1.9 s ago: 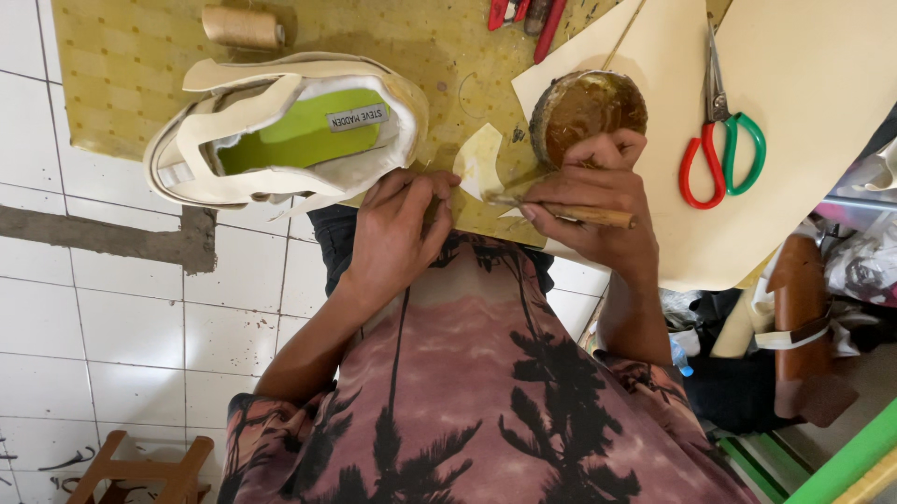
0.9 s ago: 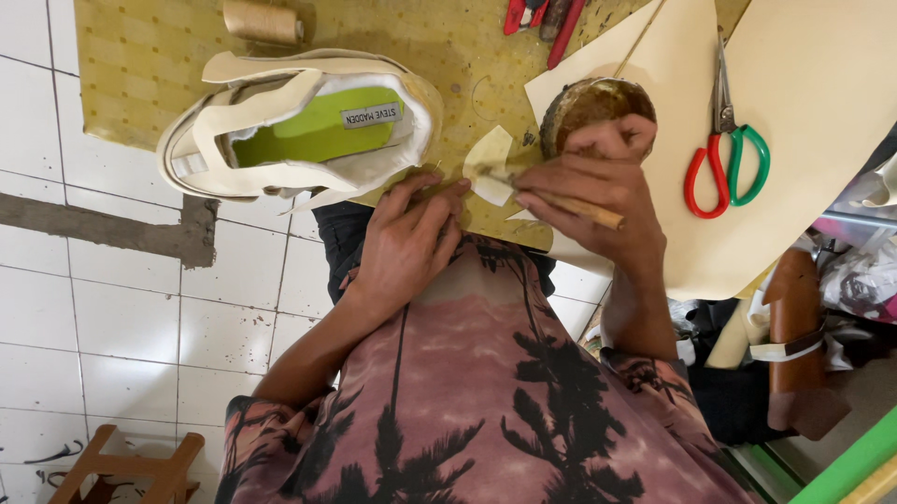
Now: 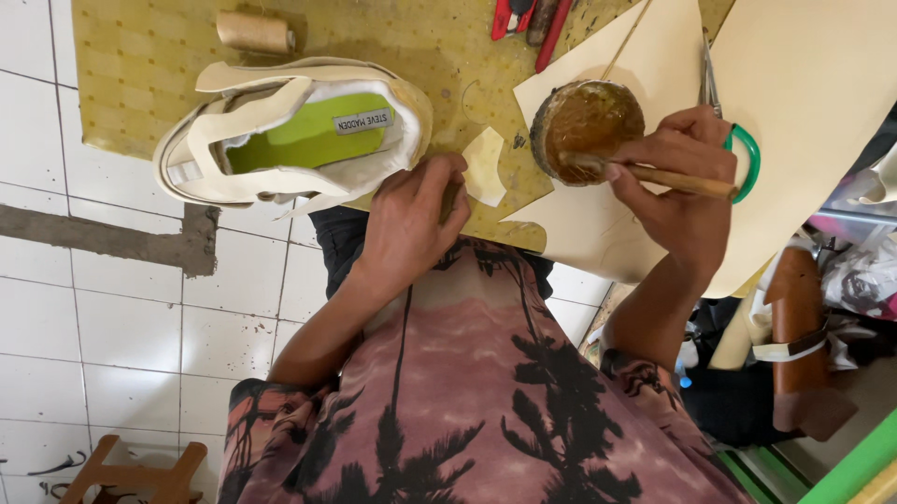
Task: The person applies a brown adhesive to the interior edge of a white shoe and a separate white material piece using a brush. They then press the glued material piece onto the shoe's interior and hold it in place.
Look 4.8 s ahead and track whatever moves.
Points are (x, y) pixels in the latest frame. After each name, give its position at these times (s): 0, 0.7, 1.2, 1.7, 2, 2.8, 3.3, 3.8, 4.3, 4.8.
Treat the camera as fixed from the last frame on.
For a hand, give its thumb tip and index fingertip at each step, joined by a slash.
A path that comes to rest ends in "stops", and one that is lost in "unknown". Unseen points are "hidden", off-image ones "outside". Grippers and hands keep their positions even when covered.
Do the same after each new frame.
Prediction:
wooden-handled glue brush: (650, 175) (694, 179) (573, 189) (563, 183) (543, 179) (559, 187) (537, 188) (538, 199) (565, 190) (537, 182)
left hand: (454, 189)/(456, 173) (449, 188)/(458, 167) (430, 198)/(442, 189) (431, 195)/(453, 167) (434, 190)/(456, 160) (427, 184)/(457, 161) (420, 173)/(457, 160) (424, 175)/(459, 158) (432, 177)/(454, 161) (442, 167)/(453, 161)
right hand: (606, 158)/(614, 161) (648, 153)/(651, 158) (536, 185)/(543, 173) (518, 175)/(516, 173) (507, 173)/(501, 164) (514, 177)/(513, 177) (500, 187)/(494, 179) (495, 197)/(494, 193) (524, 184)/(520, 187) (501, 184)/(495, 181)

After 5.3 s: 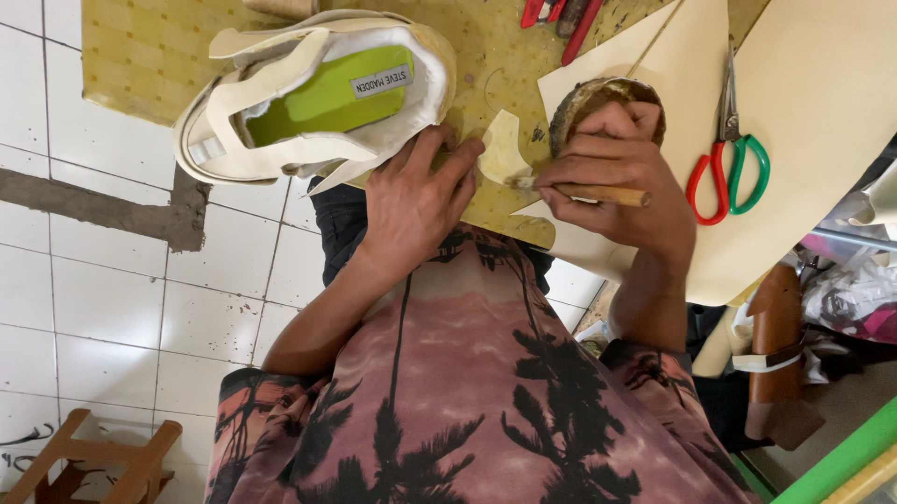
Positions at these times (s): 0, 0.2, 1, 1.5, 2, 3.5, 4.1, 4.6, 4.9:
wooden-handled glue brush: (577, 190) (592, 179) (724, 193) (694, 175) (699, 174) (574, 194) (600, 204) (586, 204) (590, 199)
small curved cream material piece: (502, 150) (502, 150) (512, 158) (522, 168) (502, 173) (488, 175) stops
left hand: (467, 156)/(477, 144) (464, 155)/(478, 145) (475, 177)/(482, 172) (503, 188)/(529, 153) (513, 201)/(490, 143) (466, 187)/(473, 182) stops
right hand: (529, 189)/(530, 182) (542, 170)/(546, 168) (677, 166)/(673, 184) (652, 150)/(652, 155) (671, 160)/(659, 166) (541, 173)/(540, 174) (564, 176)/(568, 185) (551, 178)/(554, 181) (552, 179)/(556, 177)

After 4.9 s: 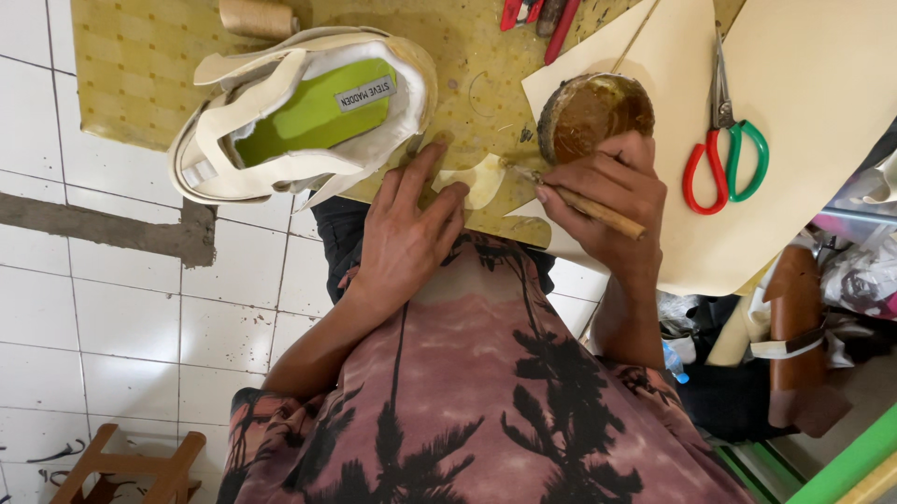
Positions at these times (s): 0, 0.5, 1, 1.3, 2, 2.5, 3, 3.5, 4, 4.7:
wooden-handled glue brush: (575, 200) (577, 207) (563, 193) (566, 196) (585, 205) (549, 219) (550, 207) (568, 216) (561, 237) (560, 217)
left hand: (455, 189)/(460, 188) (456, 194)/(461, 189) (459, 194)/(462, 189) (458, 195)/(458, 177) (456, 197)/(445, 166) stops
right hand: (536, 182)/(540, 181) (530, 185)/(537, 193) (524, 178)/(527, 181) (527, 177)/(533, 184) (537, 183)/(548, 191) (507, 198)/(520, 212) (514, 185)/(520, 189) (519, 193)/(527, 196) (521, 216)/(528, 226) (527, 200)/(525, 201)

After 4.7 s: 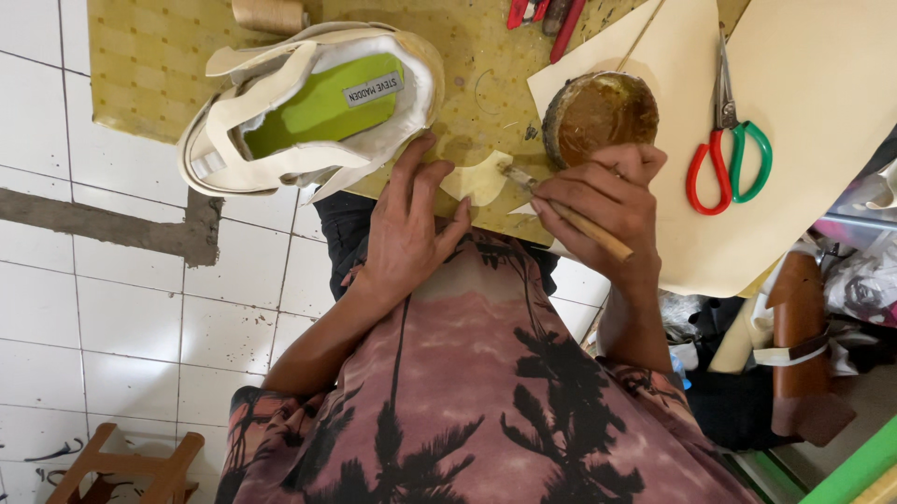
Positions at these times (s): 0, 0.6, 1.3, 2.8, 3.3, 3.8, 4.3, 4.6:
wooden-handled glue brush: (565, 211) (579, 207) (573, 205) (674, 183) (662, 208) (528, 194) (536, 190) (527, 189)
left hand: (464, 195)/(452, 164) (463, 195)/(452, 166) (466, 195)/(452, 165) (449, 177)/(455, 157) (439, 196)/(446, 176) stops
right hand: (533, 194)/(531, 195) (547, 178)/(547, 187) (534, 185)/(540, 190) (625, 167)/(633, 168) (626, 188)/(631, 191) (493, 186)/(491, 185) (501, 175)/(496, 173) (498, 177)/(493, 178)

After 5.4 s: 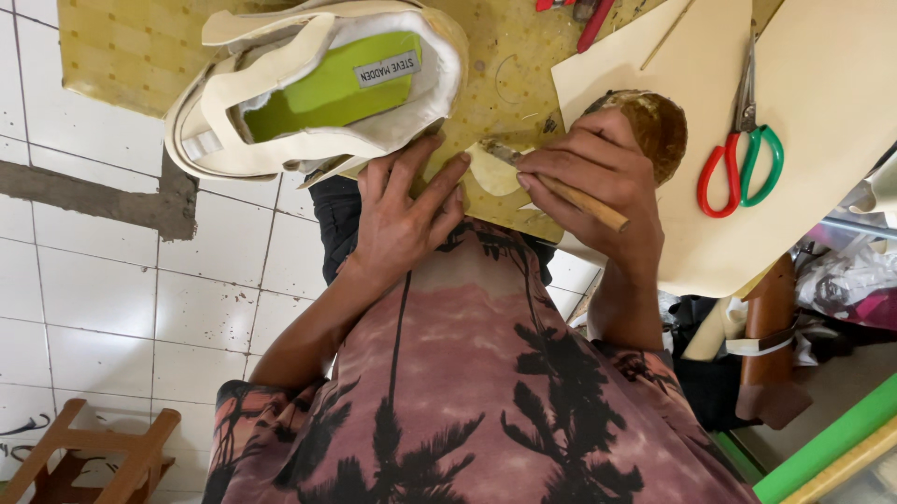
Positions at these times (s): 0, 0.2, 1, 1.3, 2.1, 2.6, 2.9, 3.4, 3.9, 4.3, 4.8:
wooden-handled glue brush: (555, 186) (584, 190) (593, 192) (554, 187) (553, 179) (573, 187) (693, 204) (772, 188) (709, 180) (725, 201) (541, 192)
left hand: (453, 183)/(466, 159) (454, 184)/(467, 159) (454, 183)/(467, 159) (454, 181)/(467, 158) (467, 170)/(466, 155) (471, 170)/(465, 151) (471, 169)/(464, 154) (474, 171)/(452, 151) (467, 172)/(454, 161) (470, 173)/(451, 154) (469, 177)/(446, 145)
right hand: (521, 171)/(518, 172) (539, 165)/(539, 168) (545, 172)/(550, 176) (516, 175)/(514, 176) (516, 169)/(516, 168) (527, 179)/(528, 169) (636, 182)/(640, 184) (754, 164)/(746, 172) (673, 152)/(675, 157) (691, 171)/(692, 170) (505, 175)/(503, 177)

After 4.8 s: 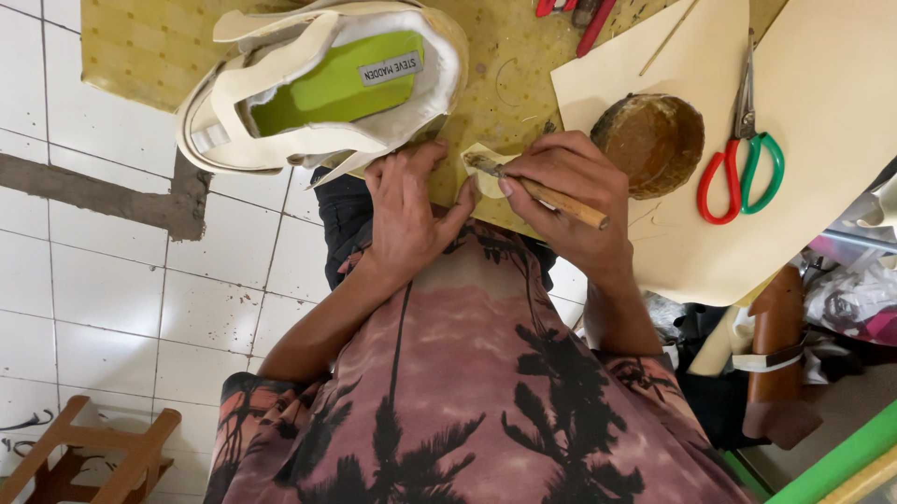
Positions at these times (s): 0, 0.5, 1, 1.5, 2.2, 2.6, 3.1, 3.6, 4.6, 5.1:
wooden-handled glue brush: (537, 190) (552, 211) (607, 199) (565, 220) (731, 172) (740, 176) (722, 183) (730, 185) (779, 147) (779, 147)
round tin of brown glue: (646, 146) (646, 146) (646, 146) (646, 146) (646, 146) (646, 146) (646, 146) (653, 160) (707, 75) (707, 75)
left hand: (468, 178)/(446, 145) (451, 163)/(440, 143) (458, 157)/(442, 145) (457, 156)/(444, 145) (445, 158)/(458, 134) (467, 169)/(463, 150) (453, 185)/(441, 181) (454, 201)/(457, 187) (471, 196)/(472, 180) (499, 203)/(484, 150)
right hand: (501, 173)/(500, 175) (515, 195)/(515, 200) (554, 182)/(560, 191) (524, 207)/(520, 207) (737, 174)/(710, 154) (709, 171)/(750, 159) (676, 206)/(756, 138) (607, 210)/(703, 125) (577, 179)/(581, 173) (509, 213)/(518, 149)

